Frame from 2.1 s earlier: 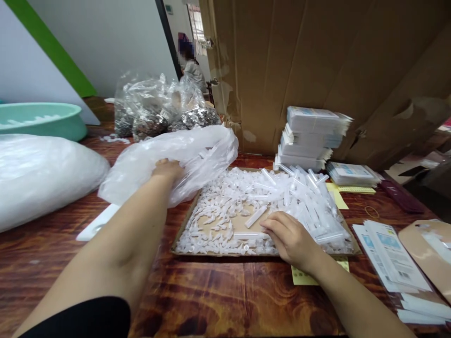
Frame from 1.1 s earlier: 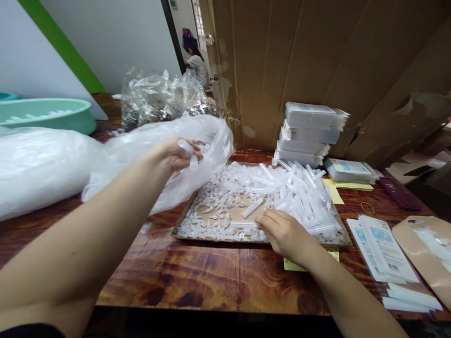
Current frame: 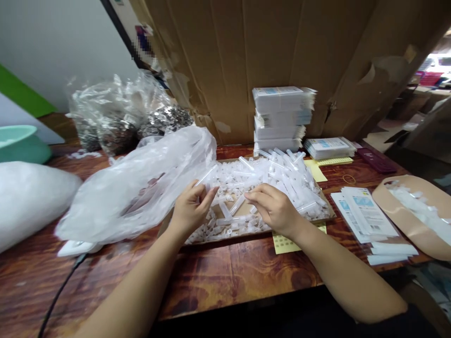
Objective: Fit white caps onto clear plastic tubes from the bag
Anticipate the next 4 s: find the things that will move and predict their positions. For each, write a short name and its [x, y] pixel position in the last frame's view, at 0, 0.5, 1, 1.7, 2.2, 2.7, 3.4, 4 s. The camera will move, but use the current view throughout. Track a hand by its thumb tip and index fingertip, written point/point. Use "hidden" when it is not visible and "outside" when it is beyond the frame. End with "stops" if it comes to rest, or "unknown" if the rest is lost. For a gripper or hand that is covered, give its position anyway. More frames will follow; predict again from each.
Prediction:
clear plastic tube: [206, 177] [235, 197] [239, 203] [233, 202] [224, 213] [221, 217] [206, 203] [206, 202]
clear plastic tube: hidden hidden hidden [210, 176] [206, 192] [205, 195] [180, 187] [183, 186]
small white cap: [246, 195] [249, 193] [248, 204] [251, 200] [235, 212] [232, 220] hidden hidden
left hand: [215, 189]/[200, 206] [235, 213]/[223, 224] [227, 216]/[232, 225] [215, 189]/[211, 204] [213, 191]/[211, 218] [211, 196]/[210, 218] [187, 184]/[189, 209] [191, 184]/[193, 210]
right hand: [250, 201]/[241, 201] [249, 198]/[246, 197] [248, 208]/[243, 213] [248, 204]/[249, 204] [238, 213]/[231, 216] [223, 215]/[237, 227] [239, 192]/[234, 194] [216, 200]/[221, 209]

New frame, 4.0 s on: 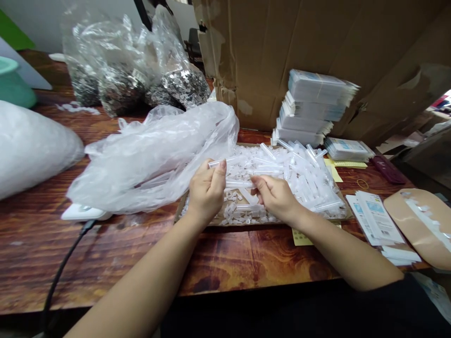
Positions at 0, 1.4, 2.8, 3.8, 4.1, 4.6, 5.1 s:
clear plastic tube: [238, 184] [297, 173] hidden hidden hidden hidden hidden
clear plastic tube: [216, 163] [223, 166] [246, 176] [252, 169] [248, 176] [243, 180] [233, 167]
left hand: [225, 162]/[221, 190] [232, 169]/[220, 196] [236, 170]/[228, 190] [244, 165]/[234, 193] [245, 169]/[237, 172] [249, 176]/[235, 184] [229, 161]/[218, 169]
right hand: [252, 183]/[250, 193] [291, 161]/[289, 169] [260, 179]/[262, 178] [274, 166]/[276, 170] [270, 173]/[271, 176] [259, 183]/[263, 185] [264, 181]/[260, 182]

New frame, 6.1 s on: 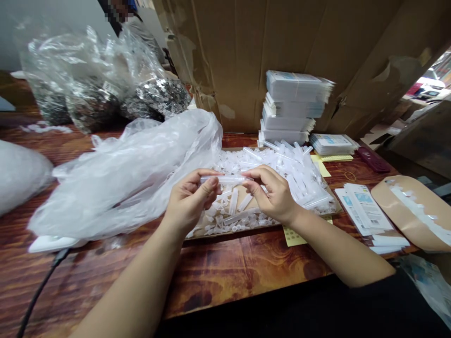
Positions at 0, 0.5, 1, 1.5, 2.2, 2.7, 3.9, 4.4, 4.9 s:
clear plastic tube: [223, 180] [218, 180] [231, 190] [182, 175] [187, 173] [209, 177] [209, 178] [214, 177] [219, 188]
small white cap: hidden hidden hidden hidden [228, 178] [214, 167] hidden [230, 173] [235, 185]
left hand: [222, 178]/[219, 177] [221, 176]/[215, 178] [233, 192]/[228, 193] [181, 187]/[179, 155] [202, 165]/[201, 178] [222, 182]/[212, 188] [214, 179]/[212, 175] [214, 182]/[216, 183] [224, 191]/[224, 196]
right hand: [245, 179]/[242, 184] [229, 178]/[238, 183] [243, 179]/[252, 197] [238, 188]/[242, 195] [227, 179]/[226, 180] [211, 166]/[214, 166] [234, 188]/[232, 189] [231, 177]/[235, 180] [230, 185]/[233, 167]

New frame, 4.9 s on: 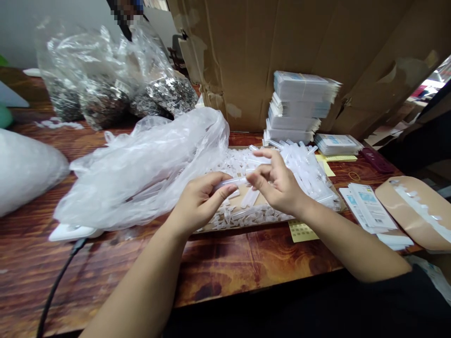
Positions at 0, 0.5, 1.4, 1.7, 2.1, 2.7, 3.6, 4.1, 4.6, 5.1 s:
clear plastic tube: [231, 183] [237, 185] [285, 150] hidden hidden hidden hidden hidden hidden hidden
clear plastic tube: hidden hidden [212, 190] [201, 178] [215, 182] [228, 186] [246, 192] [246, 191] [245, 189] [244, 187]
left hand: [236, 186]/[234, 192] [240, 188]/[237, 197] [207, 185]/[209, 163] [192, 180]/[178, 162] [214, 176]/[196, 161] [241, 173]/[246, 175] [248, 198]/[246, 192] [225, 176]/[221, 180] [216, 169]/[214, 169] [245, 184]/[227, 191]
right hand: [243, 180]/[245, 164] [239, 190]/[251, 190] [282, 153]/[286, 151] [236, 204]/[234, 208] [236, 202]/[235, 205] [228, 199]/[237, 199] [256, 188]/[255, 193] [236, 183]/[244, 187] [234, 201]/[232, 203] [256, 187]/[252, 187]

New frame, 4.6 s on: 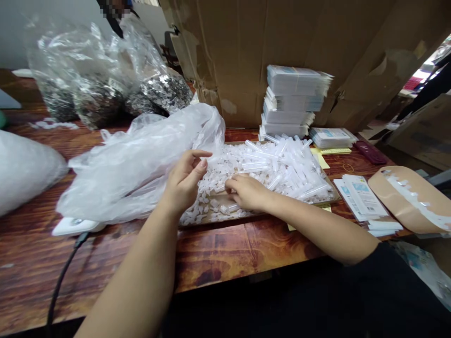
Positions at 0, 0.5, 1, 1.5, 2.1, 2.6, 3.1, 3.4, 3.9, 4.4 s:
clear plastic tube: [240, 179] [239, 177] [240, 178] [236, 179] [235, 173] [229, 180] [227, 174] [225, 170] [221, 160] [232, 170]
small white cap: hidden hidden hidden hidden hidden hidden hidden hidden [231, 169] [242, 166]
left hand: [212, 161]/[210, 162] [240, 173]/[223, 183] [240, 172]/[225, 183] [239, 171]/[224, 183] [238, 180]/[235, 178] [225, 188]/[226, 180] [194, 153]/[177, 154] [199, 150]/[195, 153] [222, 164]/[218, 170] [233, 171]/[232, 176]
right hand: [232, 194]/[229, 195] [251, 177]/[247, 178] [237, 181]/[245, 182] [236, 176]/[247, 182] [266, 144]/[273, 157] [256, 163]/[255, 166] [213, 192]/[210, 197] [213, 193]/[212, 197] [228, 177]/[230, 176] [238, 165]/[242, 168]

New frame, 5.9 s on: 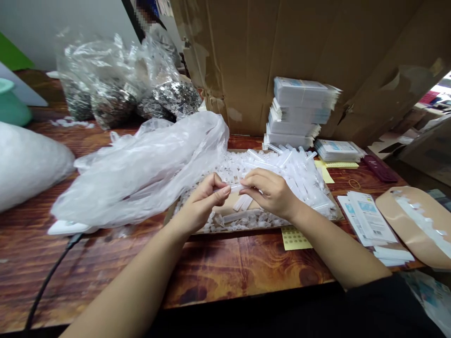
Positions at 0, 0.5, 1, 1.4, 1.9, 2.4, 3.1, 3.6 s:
clear plastic tube: [233, 188] [233, 185] [228, 185] [223, 189] hidden hidden hidden hidden
small white cap: [241, 186] [245, 183] [247, 182] [259, 163] [281, 143] [292, 142] [242, 189] [237, 191]
left hand: [231, 188]/[220, 194] [227, 185]/[215, 191] [225, 185]/[209, 190] [228, 189]/[220, 188] [234, 202]/[235, 198] [233, 202]/[234, 196] [241, 193]/[238, 186] [239, 192]/[235, 190]
right hand: [239, 190]/[240, 191] [239, 191]/[242, 183] [247, 185]/[244, 184] [255, 168]/[259, 158] [283, 134]/[263, 148] [308, 117]/[292, 160] [241, 176]/[250, 197] [234, 178]/[241, 201]

